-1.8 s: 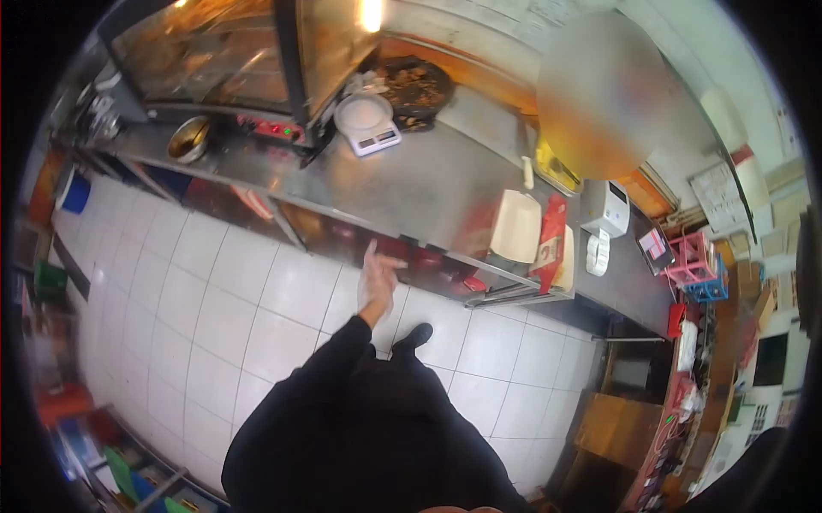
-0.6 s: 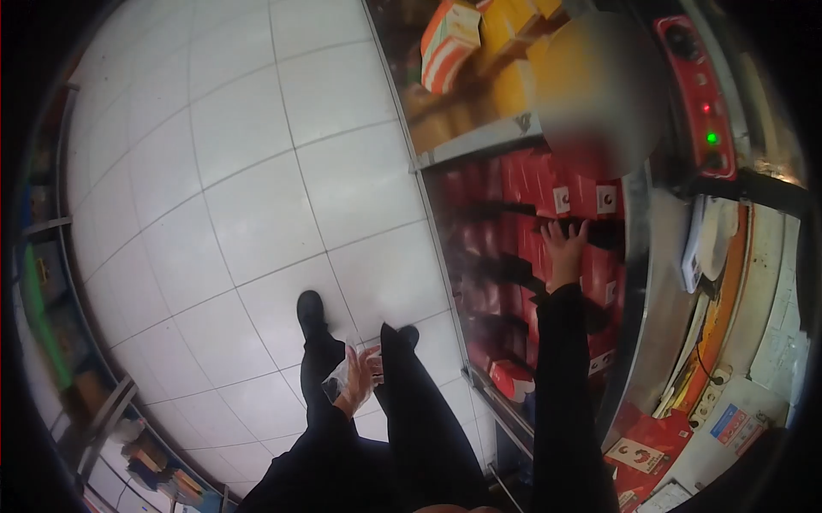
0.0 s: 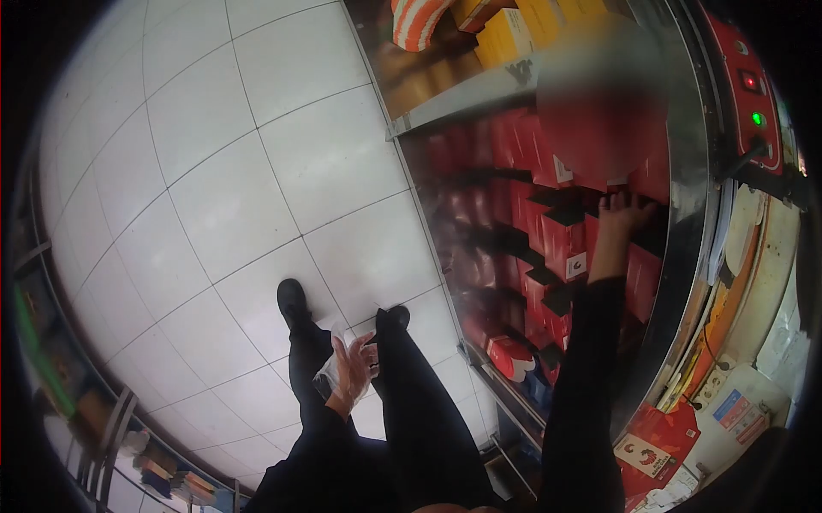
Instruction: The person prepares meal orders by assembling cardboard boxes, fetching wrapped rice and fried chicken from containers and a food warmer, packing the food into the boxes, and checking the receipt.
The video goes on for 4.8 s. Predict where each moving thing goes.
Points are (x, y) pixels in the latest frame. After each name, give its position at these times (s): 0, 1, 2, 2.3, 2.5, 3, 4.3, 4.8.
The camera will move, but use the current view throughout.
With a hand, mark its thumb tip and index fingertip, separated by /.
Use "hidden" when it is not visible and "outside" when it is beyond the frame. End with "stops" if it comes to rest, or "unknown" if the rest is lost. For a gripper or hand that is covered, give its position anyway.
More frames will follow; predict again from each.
stack of red cardboard boxes: (629, 173) (621, 187) (417, 410) (368, 436) (370, 399) (407, 376) hidden hidden
red cardboard meal box: hidden hidden (282, 212) (282, 212) (282, 212) (293, 196) hidden hidden
left hand: (333, 336)/(375, 334) (331, 348)/(372, 343) (347, 405)/(363, 366) (286, 335)/(295, 334) (276, 266)/(285, 262) (299, 210)/(301, 204) outside/(570, 511) unknown
right hand: (651, 198)/(628, 189) (636, 234)/(628, 221) (481, 459)/(483, 423) (442, 457)/(426, 432) (430, 444)/(427, 418) (444, 409)/(438, 391) unknown

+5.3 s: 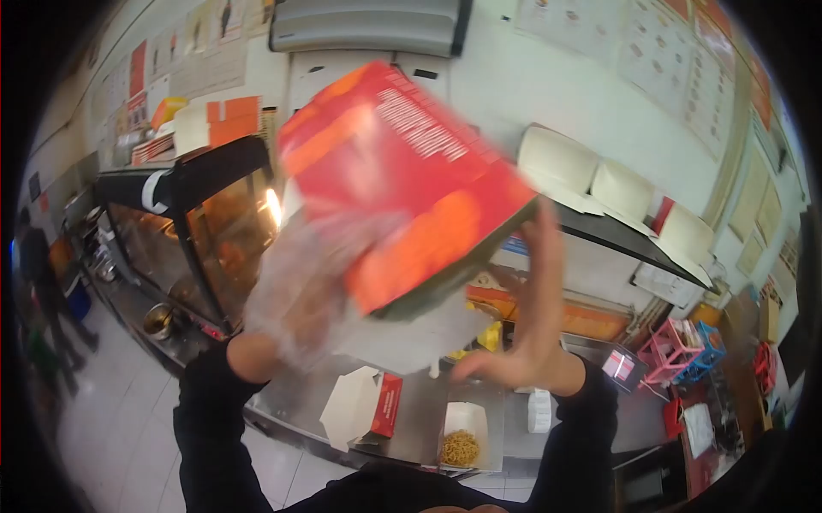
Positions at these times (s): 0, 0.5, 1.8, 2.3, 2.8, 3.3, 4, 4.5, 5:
red cardboard meal box: (398, 192) (583, 179) (576, 175) (555, 161) (454, 275) (273, 381) (310, 382) stops
red cardboard box with noodles: (464, 436) (464, 436) (464, 436) (464, 436) (464, 436) (464, 436) (464, 436) (412, 419) (409, 407)
left hand: (356, 290)/(376, 233) (653, 204)/(644, 192) (594, 267)/(573, 242) (595, 256)/(581, 215) (424, 370)/(432, 342) (241, 368)/(242, 368) (298, 361)/(294, 356) (298, 368)/(299, 366) (196, 407)/(205, 408)
right hand: (454, 362)/(519, 215) (621, 171)/(632, 153) (591, 221)/(584, 217) (613, 201)/(607, 190) (452, 376)/(443, 359) (397, 419)/(406, 403) (484, 423)/(498, 413) (435, 434)/(434, 418) (320, 382)/(334, 366)

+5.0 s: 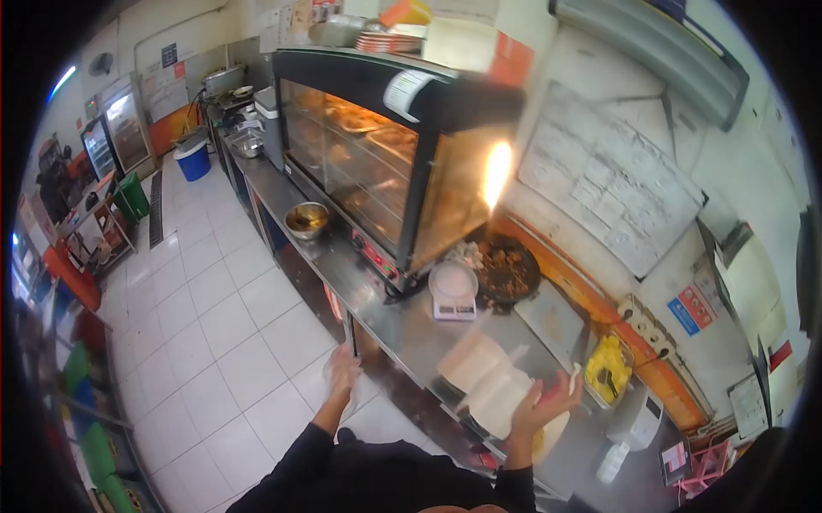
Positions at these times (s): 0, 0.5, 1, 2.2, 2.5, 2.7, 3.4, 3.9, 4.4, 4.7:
sliding glass warmer door: (312, 135) (312, 135) (312, 135) (312, 135) (312, 135) (312, 135) (306, 125) (338, 140) stops
left hand: (347, 344)/(350, 344) (286, 305)/(292, 306) (274, 229)/(279, 231) (317, 177)/(319, 177) (299, 167)/(301, 168) (281, 166)/(283, 167) (280, 126)/(279, 127) (290, 122)/(293, 120) (317, 125)/(319, 126) (313, 119)/(316, 121)
right hand: (541, 385)/(563, 377) (417, 300)/(432, 290) (401, 172)/(418, 166) (399, 122)/(414, 117) (368, 127)/(373, 125) (299, 130)/(300, 120) (294, 121)/(290, 114) (274, 132)/(271, 127) (299, 149)/(298, 144) (302, 158)/(302, 153)

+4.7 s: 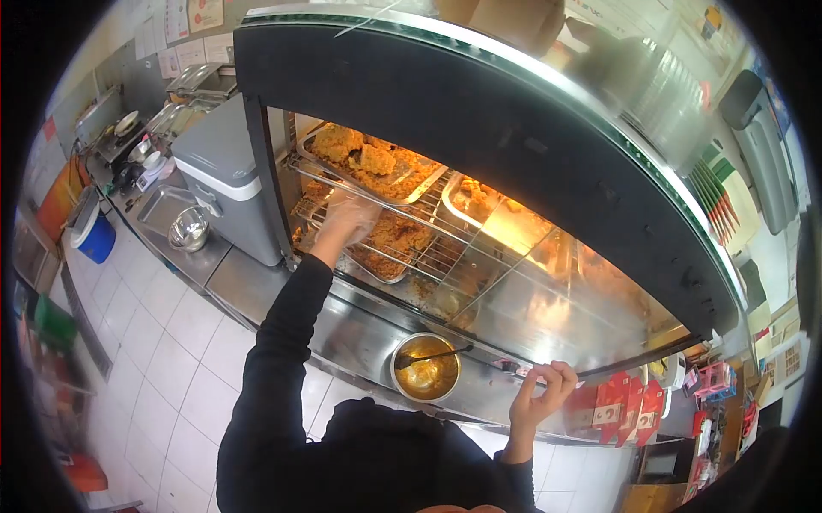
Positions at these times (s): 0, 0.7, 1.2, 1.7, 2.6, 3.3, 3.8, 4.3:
piece of fried chicken: hidden hidden (331, 206) (469, 364) (629, 398) (631, 377) stops
left hand: (377, 196)/(376, 196) (344, 191)/(350, 183) (349, 196)/(344, 188) (464, 368)/(475, 342) (628, 398)/(631, 388) (631, 379)/(628, 366) stops
right hand: (536, 372)/(540, 369) (559, 404)/(563, 402) (572, 411)/(574, 409) (630, 467)/(632, 467) (677, 387)/(679, 383) (682, 333)/(684, 328) (671, 339)/(672, 334) (671, 342)/(672, 339)

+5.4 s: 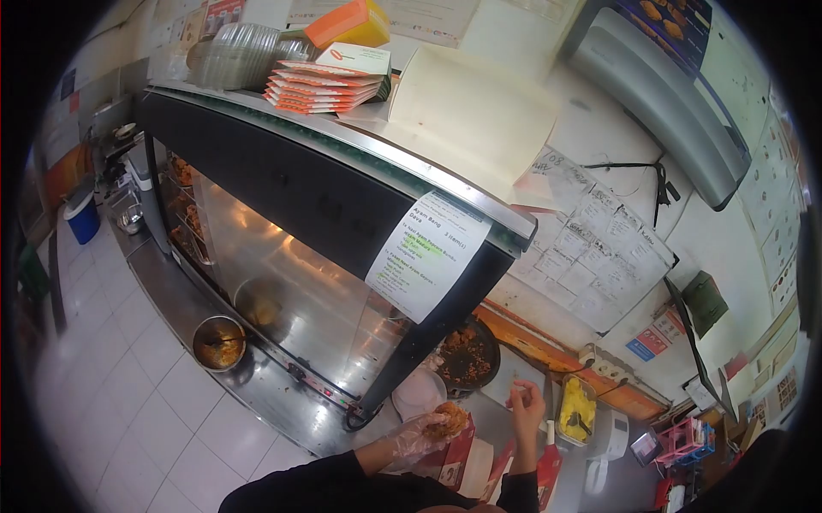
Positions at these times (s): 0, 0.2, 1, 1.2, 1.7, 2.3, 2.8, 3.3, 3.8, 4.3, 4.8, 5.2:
piece of fried chicken: (448, 421) (448, 420) (449, 415) (451, 412) (452, 410) (453, 410) (449, 410) (446, 401) (448, 392) (478, 366) (487, 348) (493, 350)
dark stone pestle: hidden hidden hidden hidden hidden hidden hidden hidden (447, 309) (481, 326) (511, 317) (488, 337)
left hand: (442, 419)/(450, 413) (442, 418)/(450, 413) (446, 411)/(458, 409) (447, 409)/(459, 405) (447, 406)/(458, 402) (448, 405)/(459, 402) (443, 407)/(455, 406) (437, 400)/(447, 401) (439, 393)/(446, 396) (477, 372)/(473, 366) (487, 356)/(478, 337) (469, 337)/(463, 326)
right hand: (514, 390)/(517, 384) (513, 391)/(516, 384) (513, 388)/(516, 381) (514, 386)/(516, 379) (513, 384)/(516, 379) (515, 382)/(517, 377) (521, 362)/(522, 355) (467, 331)/(465, 325) (459, 319)/(457, 312) (484, 330)/(491, 326) (510, 320)/(520, 324) (489, 341)/(501, 341)

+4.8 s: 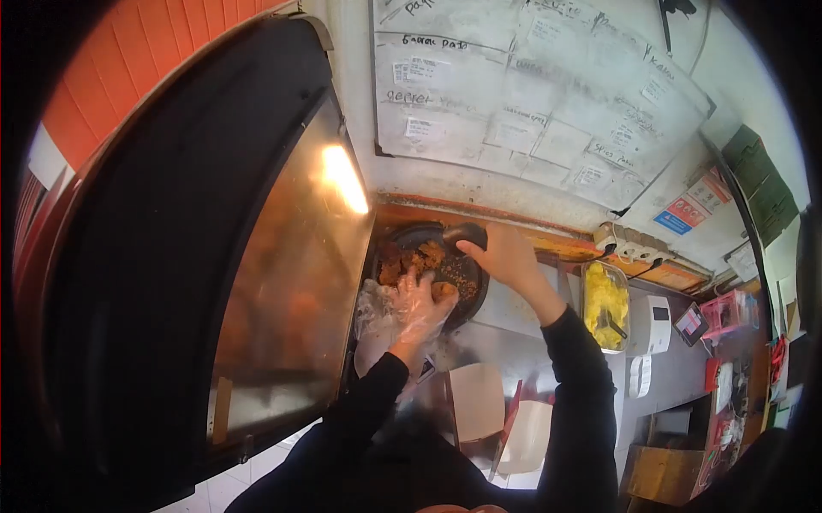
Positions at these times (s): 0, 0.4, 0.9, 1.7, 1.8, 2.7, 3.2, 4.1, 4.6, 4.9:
piece of fried chicken: (442, 294) (444, 302) (444, 302) (444, 302) (444, 302) (463, 292) (440, 299) (597, 428) (621, 466) hidden
dark stone pestle: (465, 236) (449, 264) (442, 279) (443, 283) (435, 297) (473, 269) (473, 269) (473, 269) (473, 269) hidden
left hand: (450, 298)/(431, 273) (405, 292)/(391, 280) (402, 298)/(386, 285) (401, 288)/(388, 276) (410, 291)/(403, 276) (449, 309)/(464, 288) (438, 299)/(448, 280) (587, 433)/(589, 428) (602, 438)/(613, 420) outside/(342, 509)
right hand: (457, 250)/(481, 245) (445, 277)/(468, 266) (439, 288)/(464, 280) (437, 291)/(458, 282) (432, 302)/(451, 290) (506, 268)/(516, 245) (601, 469)/(615, 449) outside/(495, 506) outside/(495, 506) (435, 510)/(432, 501)

